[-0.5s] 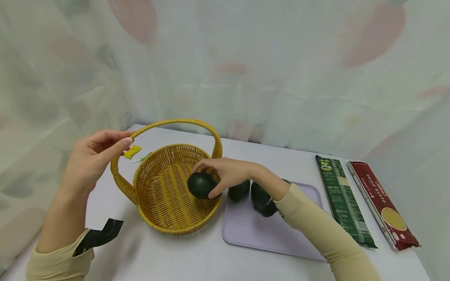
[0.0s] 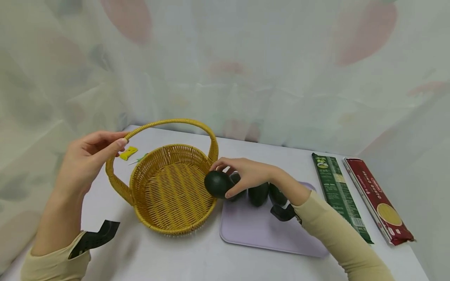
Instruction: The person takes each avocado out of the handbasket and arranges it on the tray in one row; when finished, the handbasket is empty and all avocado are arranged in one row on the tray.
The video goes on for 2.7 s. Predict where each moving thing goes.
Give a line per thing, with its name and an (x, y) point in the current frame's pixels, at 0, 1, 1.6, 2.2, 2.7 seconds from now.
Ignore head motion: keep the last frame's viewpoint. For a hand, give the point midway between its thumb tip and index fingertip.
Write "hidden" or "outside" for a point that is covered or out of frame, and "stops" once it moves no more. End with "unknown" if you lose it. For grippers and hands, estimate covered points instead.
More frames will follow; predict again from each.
dark green avocado: (219, 184) (272, 186) (294, 190) (302, 191) (299, 194)
right hand: (213, 185) (268, 185) (292, 187) (300, 186) (298, 188)

